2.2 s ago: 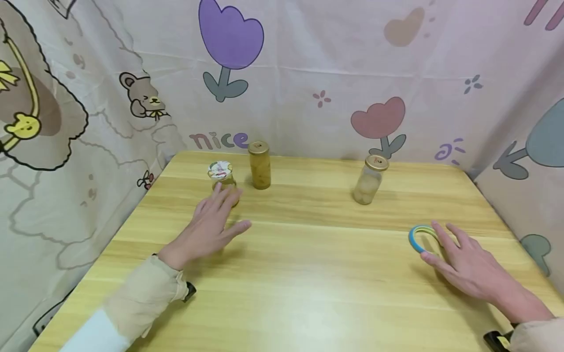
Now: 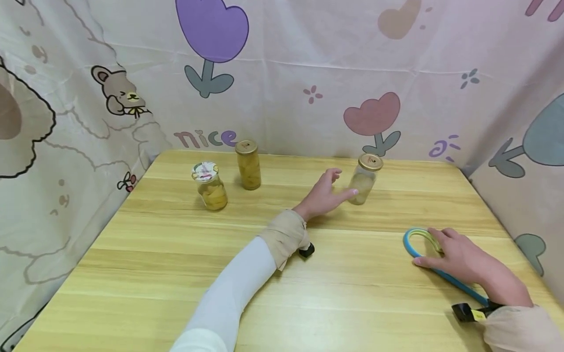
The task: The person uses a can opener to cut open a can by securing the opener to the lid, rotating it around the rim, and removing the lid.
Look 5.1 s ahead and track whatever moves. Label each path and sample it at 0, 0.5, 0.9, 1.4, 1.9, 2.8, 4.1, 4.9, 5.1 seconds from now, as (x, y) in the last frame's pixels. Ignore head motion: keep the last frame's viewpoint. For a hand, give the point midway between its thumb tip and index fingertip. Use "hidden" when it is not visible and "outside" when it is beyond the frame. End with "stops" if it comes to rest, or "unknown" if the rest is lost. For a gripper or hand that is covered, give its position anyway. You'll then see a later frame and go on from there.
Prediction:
blue and yellow jar opener: (435, 258) (435, 258) (435, 258) (435, 258) (437, 259) (437, 227) (405, 216) (401, 222) (401, 222)
glass jar of pale fruit: (362, 182) (362, 182) (363, 180) (363, 183) (364, 193) (371, 216) (370, 219) (369, 228) (369, 228)
gold metal lid: (370, 162) (370, 162) (370, 162) (370, 165) (372, 175) (381, 198) (383, 202) (383, 207) (382, 207)
left hand: (345, 180) (355, 178) (362, 178) (363, 182) (365, 195) (372, 216) (382, 214) stops
right hand: (421, 246) (421, 247) (421, 247) (419, 247) (417, 248) (423, 219) (387, 203) (378, 216) (376, 216)

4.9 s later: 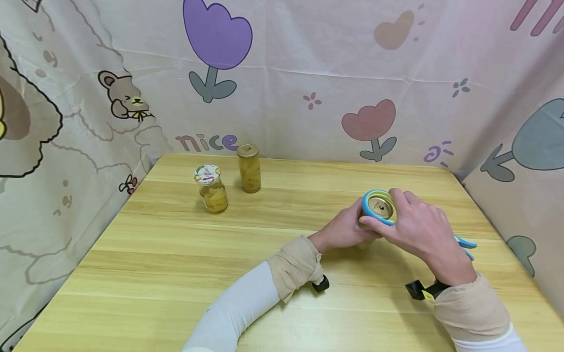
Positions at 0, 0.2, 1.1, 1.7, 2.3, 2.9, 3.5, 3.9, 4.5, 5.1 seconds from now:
blue and yellow jar opener: (397, 216) (396, 216) (396, 218) (395, 219) (393, 221) (391, 219) (390, 217) (391, 216) (395, 222) (407, 269)
glass jar of pale fruit: (367, 229) (366, 229) (366, 232) (364, 236) (363, 239) (362, 239) (362, 237) (362, 237) (361, 238) (366, 232)
gold metal lid: (380, 207) (379, 208) (378, 209) (377, 212) (376, 215) (374, 215) (376, 215) (376, 214) (378, 221) (392, 263)
left hand: (379, 218) (379, 218) (381, 220) (381, 224) (379, 231) (378, 234) stops
right hand: (375, 216) (374, 217) (374, 219) (371, 217) (368, 218) (367, 221) (367, 221) (365, 221) (370, 228) (380, 272)

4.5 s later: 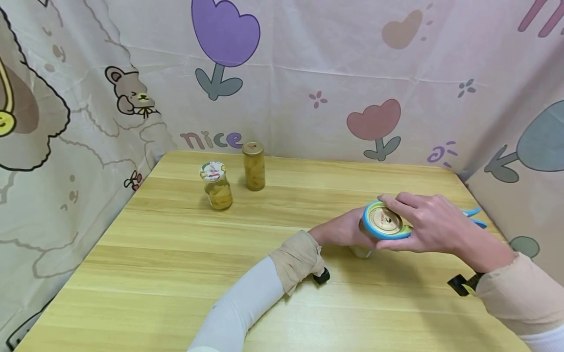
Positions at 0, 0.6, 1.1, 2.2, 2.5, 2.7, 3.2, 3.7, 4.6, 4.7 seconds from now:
blue and yellow jar opener: (402, 221) (414, 268) (409, 276) (406, 293) (406, 290) (407, 289) (401, 288) stops
gold metal lid: (385, 220) (399, 262) (388, 270) (379, 287) (381, 286) (382, 285) (374, 284) stops
right hand: (377, 227) (387, 270) (392, 273) (376, 289) (377, 288) (378, 288) (370, 286) stops

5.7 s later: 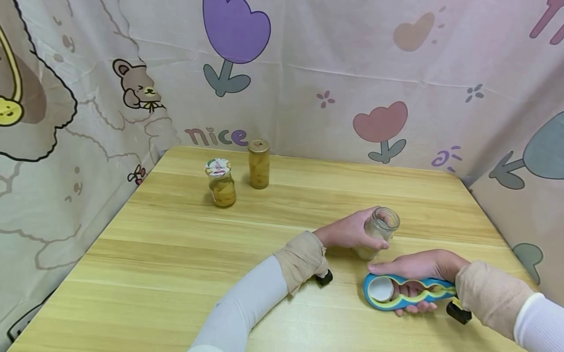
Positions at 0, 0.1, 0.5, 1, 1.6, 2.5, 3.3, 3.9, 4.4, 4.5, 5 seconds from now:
blue and yellow jar opener: (408, 291) (410, 288) (412, 287) (411, 287) (408, 289) (400, 268) (391, 232) (391, 235) (389, 235) (391, 234) (396, 235)
glass jar of pale fruit: (378, 232) (377, 232) (378, 232) (378, 232) (379, 231) (378, 248) stops
left hand: (386, 239) (386, 238) (386, 238) (387, 239) (389, 237) (382, 220) (286, 157) (257, 147) (255, 152) stops
right hand: (379, 289) (383, 288) (388, 289) (386, 289) (382, 291) (391, 271) (383, 229) (382, 231) (382, 231) (385, 231) (391, 233)

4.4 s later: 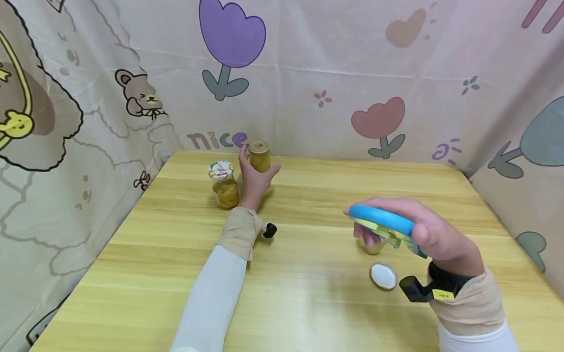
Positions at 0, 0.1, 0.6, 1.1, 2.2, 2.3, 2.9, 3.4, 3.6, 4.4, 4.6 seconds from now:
blue and yellow jar opener: (386, 227) (387, 226) (392, 226) (398, 224) (404, 218) (404, 218) (405, 217) (404, 216) (403, 215) (395, 214) (392, 214)
tall jar of yellow fruit: (260, 164) (260, 164) (260, 164) (262, 166) (271, 172) (273, 173) (283, 178) (291, 183) (295, 185) (311, 197) (313, 199)
left hand: (255, 153) (257, 153) (258, 154) (260, 155) (271, 158) (273, 159) (284, 164) (293, 170) (298, 174) (316, 191) (319, 195)
right hand: (379, 223) (381, 224) (387, 225) (393, 221) (398, 216) (398, 217) (398, 216) (397, 215) (395, 215) (390, 216) (388, 216)

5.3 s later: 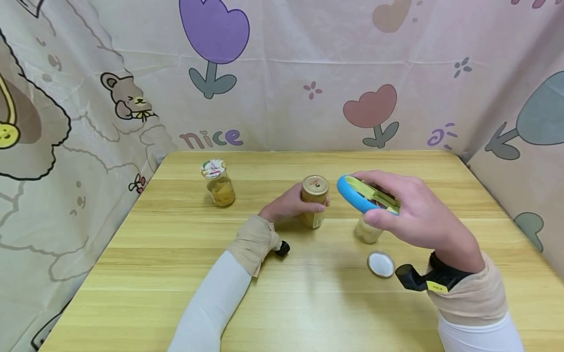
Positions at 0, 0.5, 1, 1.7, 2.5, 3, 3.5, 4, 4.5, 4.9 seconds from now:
blue and yellow jar opener: (368, 198) (357, 197) (342, 204) (335, 205) (335, 206) (335, 208) (333, 214) stops
tall jar of yellow fruit: (314, 203) (316, 208) (320, 219) (315, 222) (315, 223) (315, 226) (314, 235) (313, 242) stops
left hand: (322, 202) (326, 206) (327, 212) (326, 208) (325, 211) (324, 214) (321, 226) (319, 237) stops
right hand: (349, 195) (337, 195) (323, 203) (316, 208) (316, 210) (317, 213) (315, 224) stops

